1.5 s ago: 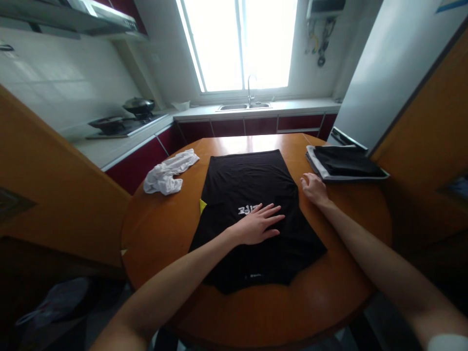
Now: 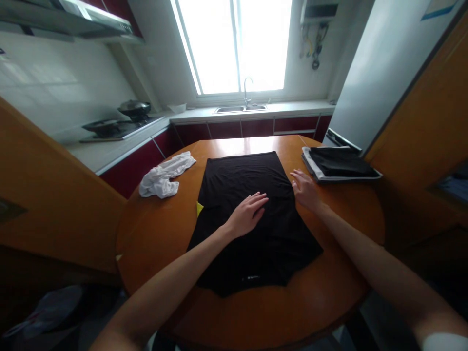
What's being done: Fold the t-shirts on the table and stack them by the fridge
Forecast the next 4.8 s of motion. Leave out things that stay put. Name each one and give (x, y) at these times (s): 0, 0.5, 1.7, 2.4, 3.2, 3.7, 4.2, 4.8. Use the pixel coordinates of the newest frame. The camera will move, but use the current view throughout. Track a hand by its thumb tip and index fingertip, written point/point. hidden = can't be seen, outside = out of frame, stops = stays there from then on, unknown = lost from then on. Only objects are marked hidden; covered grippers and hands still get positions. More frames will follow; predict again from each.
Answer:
left hand: (266, 210)/(273, 200) (274, 229)/(279, 211) (251, 224)/(258, 216) (266, 234)/(268, 234) (198, 207)/(203, 206) (216, 224)/(219, 211) (227, 224)/(221, 207) (230, 223)/(222, 207)
right hand: (293, 182)/(289, 174) (276, 200)/(268, 191) (327, 252)/(319, 248) (323, 259)/(315, 255) (321, 262)/(310, 242) (273, 217)/(270, 203) (268, 230)/(267, 206) (270, 215)/(274, 196)

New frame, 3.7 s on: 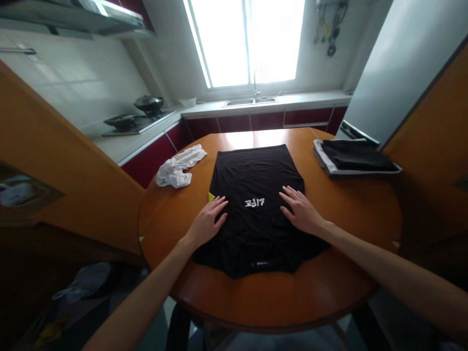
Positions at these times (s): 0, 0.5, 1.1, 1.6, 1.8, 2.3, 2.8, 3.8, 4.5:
left hand: (227, 213)/(230, 201) (237, 213)/(231, 197) (240, 213)/(232, 197) (239, 212)/(232, 197) (239, 212)/(232, 197) (238, 212)/(233, 197) (240, 215)/(236, 199) (237, 227)/(239, 207) (212, 267)/(220, 265)
right hand: (283, 208)/(279, 194) (277, 221)/(276, 197) (279, 207)/(283, 189) (293, 191)/(296, 181) (295, 187)/(300, 177) (287, 203)/(286, 188) (283, 210)/(280, 195) (289, 218)/(280, 202) (317, 255)/(309, 249)

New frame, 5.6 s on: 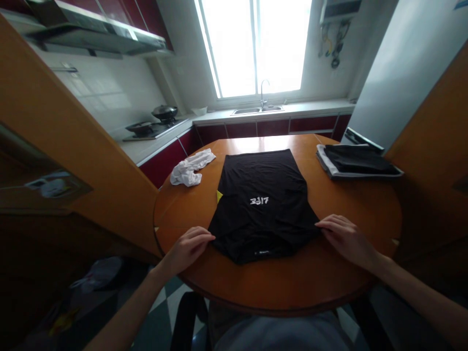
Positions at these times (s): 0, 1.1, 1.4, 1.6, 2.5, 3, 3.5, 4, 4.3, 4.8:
black printed t-shirt: (262, 200) (261, 181) (261, 180) (261, 179) (259, 178) (260, 175) stops
left hand: (207, 240)/(215, 240) (219, 173)/(221, 173) (223, 175)/(225, 175) (223, 173)/(225, 173) (223, 173)/(223, 171) (223, 190)/(220, 188) (222, 199)/(221, 191) (248, 176)/(250, 173) (259, 183)/(256, 174) (259, 181)/(255, 173)
right hand: (323, 229)/(316, 228) (298, 169)/(296, 170) (295, 170)/(293, 170) (294, 167)/(293, 167) (294, 167)/(293, 167) (300, 177)/(301, 178) (307, 194)/(308, 196) (266, 179)/(267, 173) (260, 184)/(265, 173) (281, 172)/(290, 165)

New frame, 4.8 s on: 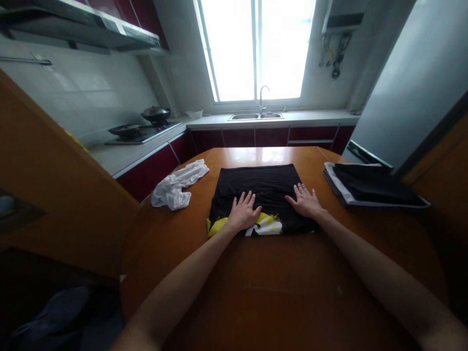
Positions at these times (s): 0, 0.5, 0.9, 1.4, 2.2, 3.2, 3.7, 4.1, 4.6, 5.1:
left hand: (261, 207)/(256, 195) (247, 205)/(242, 194) (248, 204)/(241, 193) (264, 215)/(261, 200) unknown
right hand: (286, 195)/(295, 185) (270, 206)/(273, 192) (280, 199)/(284, 186) (268, 213)/(266, 199) (271, 212)/(271, 199) (291, 198)/(296, 188) (276, 206)/(280, 194) (297, 198)/(299, 189) (297, 226)/(290, 209) (299, 236)/(291, 213)

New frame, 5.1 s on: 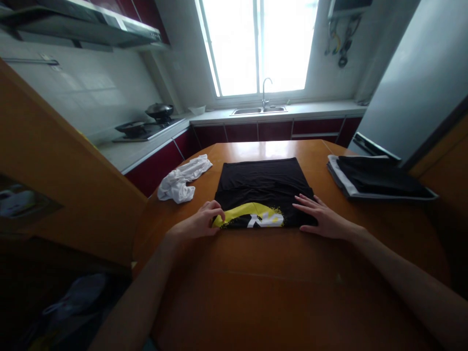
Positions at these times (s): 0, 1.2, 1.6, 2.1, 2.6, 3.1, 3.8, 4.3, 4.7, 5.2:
black printed t-shirt: (263, 193) (263, 193) (263, 192) (265, 240) (273, 248) (268, 230) stops
left hand: (217, 228)/(224, 222) (213, 224)/(226, 220) (219, 213)/(221, 212) (193, 280)/(197, 274) (198, 224)/(200, 217) (219, 210)/(218, 213) (250, 213)/(251, 200) (267, 222)/(265, 208) (269, 223)/(266, 206) (246, 213)/(240, 201)
right hand: (300, 228)/(292, 205) (316, 216)/(302, 211) (313, 214)/(303, 211) (350, 271)/(343, 273) (336, 218)/(331, 215) (306, 201)/(304, 201) (284, 208)/(282, 195) (275, 217)/(275, 203) (289, 204)/(294, 190) (274, 218)/(276, 202)

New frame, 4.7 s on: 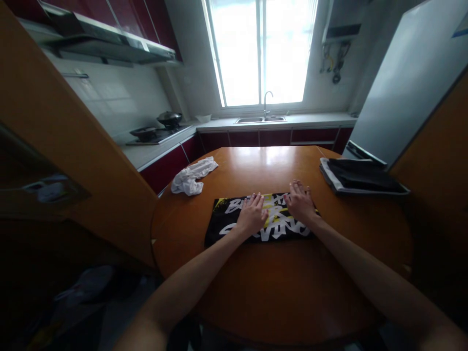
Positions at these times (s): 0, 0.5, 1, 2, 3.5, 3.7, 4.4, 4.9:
black printed t-shirt: (265, 217) (265, 217) (265, 217) (265, 217) (264, 217) (263, 216) (277, 215) (273, 215)
left hand: (267, 210)/(264, 197) (247, 203)/(242, 194) (247, 197)/(241, 186) (267, 214)/(265, 202) (221, 200)/(218, 195) (222, 199)/(222, 187) (258, 215)/(263, 199) (250, 205)/(255, 197)
right hand: (284, 196)/(289, 185) (271, 207)/(273, 195) (293, 192)/(298, 183) (273, 209)/(272, 197) (280, 203)/(281, 193) (281, 200)/(281, 193) (258, 213)/(253, 205) (258, 212)/(253, 209)

